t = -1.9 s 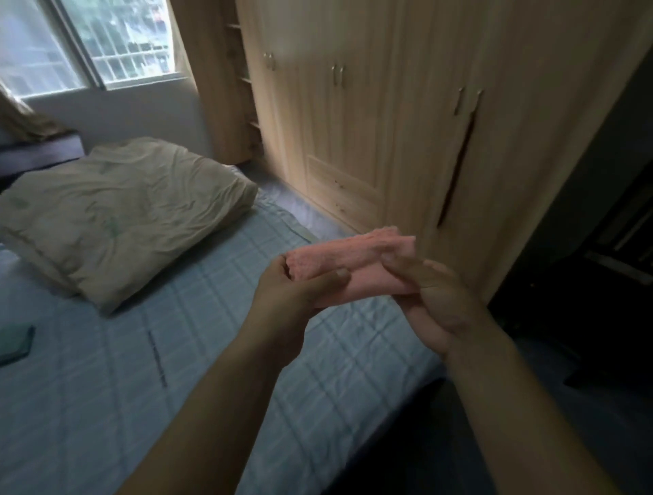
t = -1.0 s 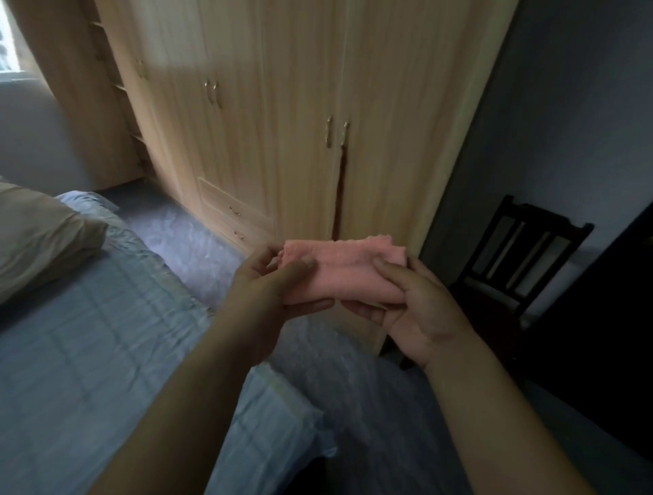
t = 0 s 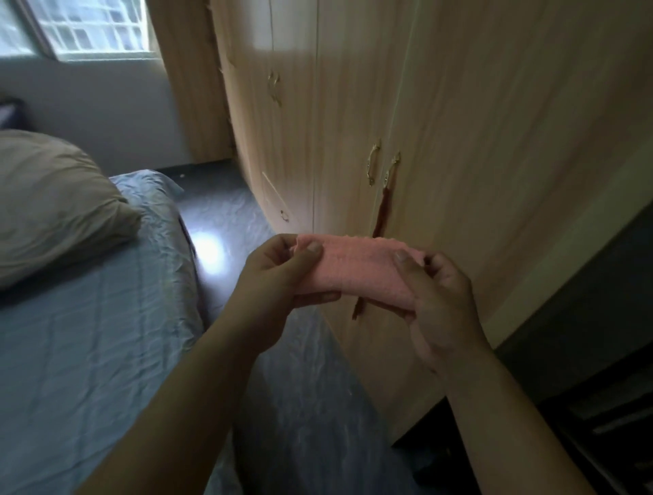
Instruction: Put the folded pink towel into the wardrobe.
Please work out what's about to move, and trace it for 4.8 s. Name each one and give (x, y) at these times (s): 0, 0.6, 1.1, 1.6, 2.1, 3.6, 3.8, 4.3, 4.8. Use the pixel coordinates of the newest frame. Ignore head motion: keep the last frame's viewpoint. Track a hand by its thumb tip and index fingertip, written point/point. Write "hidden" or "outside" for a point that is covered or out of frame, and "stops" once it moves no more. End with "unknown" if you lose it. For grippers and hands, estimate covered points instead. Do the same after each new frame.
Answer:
folded pink towel: (357, 269) (261, 162) (209, 109) (202, 76) (187, 68) (162, 47) (160, 44) (172, 53) (180, 56)
left hand: (318, 246)/(321, 246) (256, 171)/(233, 159) (199, 114)/(185, 108) (184, 67)/(181, 65) (172, 62)/(169, 62) (154, 46)/(151, 46) (153, 46)/(150, 46) (167, 55)/(165, 55) (179, 63)/(178, 61)
right hand: (401, 251)/(399, 252) (285, 144)/(284, 143) (227, 97)/(227, 94) (216, 66)/(216, 65) (197, 58)/(200, 63) (171, 43)/(174, 46) (170, 44)/(172, 45) (183, 56)/(185, 56) (192, 67)/(193, 65)

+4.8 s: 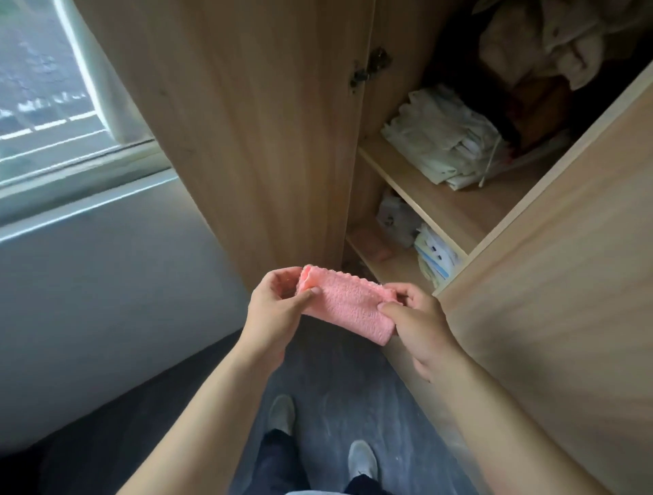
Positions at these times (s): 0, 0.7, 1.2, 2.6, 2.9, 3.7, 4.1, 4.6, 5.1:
folded pink towel: (347, 303) (372, 272) (382, 267) (401, 275) (399, 266) (401, 276) (401, 276) hidden hidden
left hand: (318, 292)/(306, 273) (365, 235)/(362, 233) (371, 250)/(370, 242) (383, 273)/(389, 268) (375, 262)/(380, 260) (484, 385)/(496, 388) unknown
right hand: (382, 305)/(380, 288) (394, 280)/(395, 270) (396, 278)/(397, 267) (405, 280)/(422, 284) (398, 275)/(409, 275) (519, 451)/(533, 447) unknown

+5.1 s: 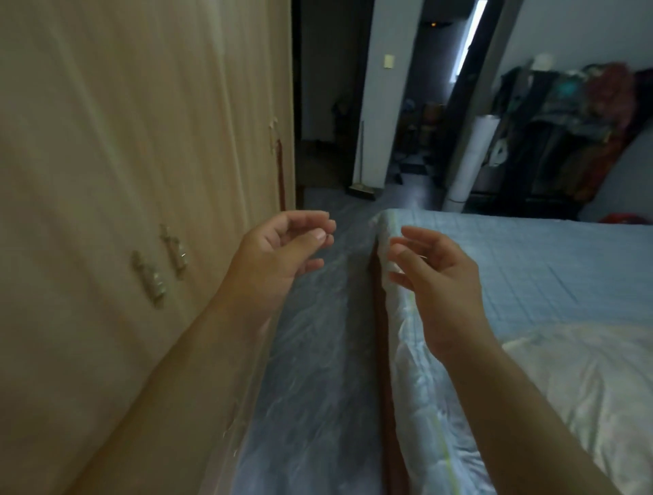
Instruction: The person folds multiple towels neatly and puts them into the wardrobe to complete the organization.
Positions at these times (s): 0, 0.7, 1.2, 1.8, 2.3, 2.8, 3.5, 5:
left hand: (314, 234)/(322, 220) (370, 141)/(375, 135) (353, 105)/(357, 101) (376, 94)/(379, 91) (377, 91)/(380, 89) (392, 85)/(395, 84) (442, 85)/(445, 82) (574, 113)/(578, 112)
right hand: (396, 250)/(401, 233) (413, 147)/(417, 140) (390, 111)/(393, 106) (406, 100)/(408, 96) (401, 95)/(404, 93) (410, 90)/(413, 87) (455, 90)/(458, 87) (576, 120)/(580, 119)

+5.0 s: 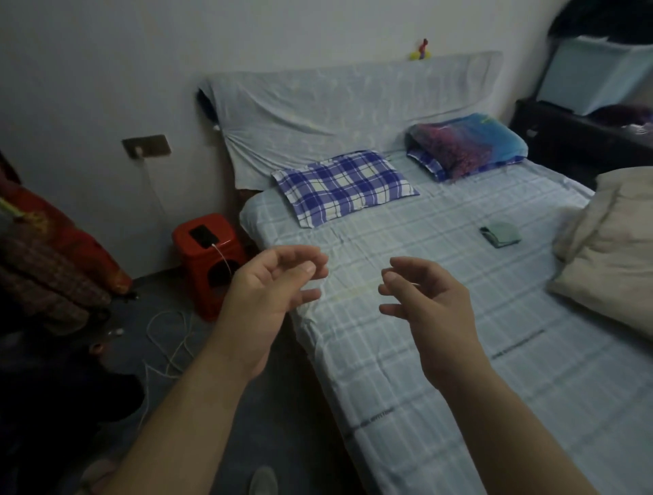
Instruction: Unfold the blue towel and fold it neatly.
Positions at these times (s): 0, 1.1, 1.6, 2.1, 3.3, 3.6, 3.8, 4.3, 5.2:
blue-green towel: (501, 234) (501, 234) (501, 234) (501, 234) (480, 232) (478, 219) (468, 219) (464, 230) (539, 317)
left hand: (304, 269)/(316, 257) (404, 166)/(411, 164) (442, 190)/(448, 190) (467, 213)/(472, 211) (478, 217)/(483, 216) (481, 205)/(485, 201) (473, 203)/(478, 199) (473, 206)/(475, 205) (563, 278)/(570, 274)
right hand: (390, 275)/(391, 263) (447, 185)/(450, 184) (471, 206)/(473, 205) (485, 228)/(489, 227) (493, 229)/(490, 226) (491, 213)/(487, 210) (483, 209)/(481, 203) (480, 216)/(483, 215) (571, 271)/(569, 276)

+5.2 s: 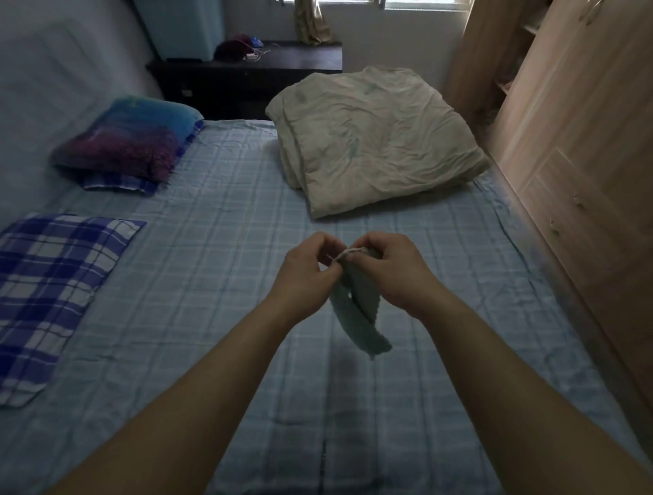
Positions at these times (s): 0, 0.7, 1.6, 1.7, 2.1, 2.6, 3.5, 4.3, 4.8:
blue-green towel: (357, 301) (374, 321) (412, 290) (411, 280) (405, 240) (383, 306) (378, 343) stops
left hand: (344, 258)/(346, 251) (328, 286)/(332, 286) (350, 275)/(358, 272) (352, 259)/(356, 255) (352, 229)/(355, 225) (344, 331)/(345, 329) (365, 344)/(363, 329) (358, 351)/(348, 332) (349, 354)/(340, 337)
right hand: (346, 251)/(348, 256) (426, 272)/(417, 272) (462, 264)/(456, 265) (462, 250)/(456, 250) (453, 223)/(447, 224) (431, 317)/(427, 321) (389, 339)/(390, 324) (392, 347)/(399, 328) (410, 342)/(417, 328)

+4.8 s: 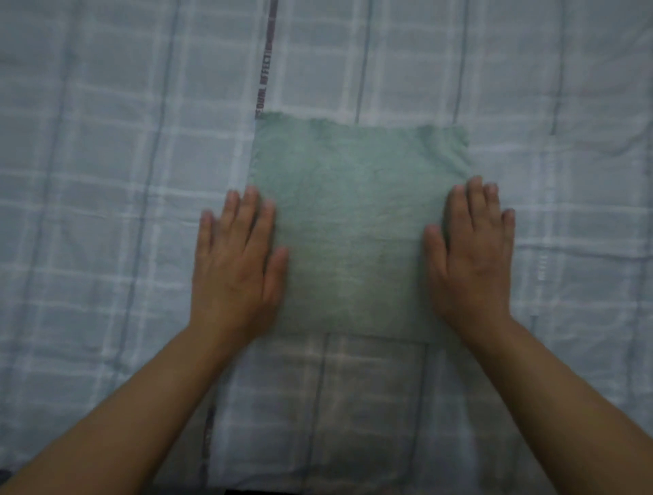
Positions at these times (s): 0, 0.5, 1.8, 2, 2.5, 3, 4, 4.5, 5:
blue-green towel: (357, 229) (357, 229) (353, 249) (353, 264) (346, 281) stops
left hand: (279, 246)/(264, 202) (348, 175)/(332, 127) (242, 152)/(247, 149) (235, 201)/(239, 195) (229, 298)/(236, 296) (226, 331)/(230, 325) (263, 309)/(244, 255) (346, 282)/(326, 228) (340, 313)/(319, 268)
right hand: (435, 226)/(464, 189) (365, 174)/(393, 131) (461, 183)/(459, 178) (455, 230)/(454, 225) (447, 321)/(447, 312) (450, 348)/(444, 332) (413, 310)/(445, 266) (363, 276)/(386, 228) (444, 260)/(450, 227)

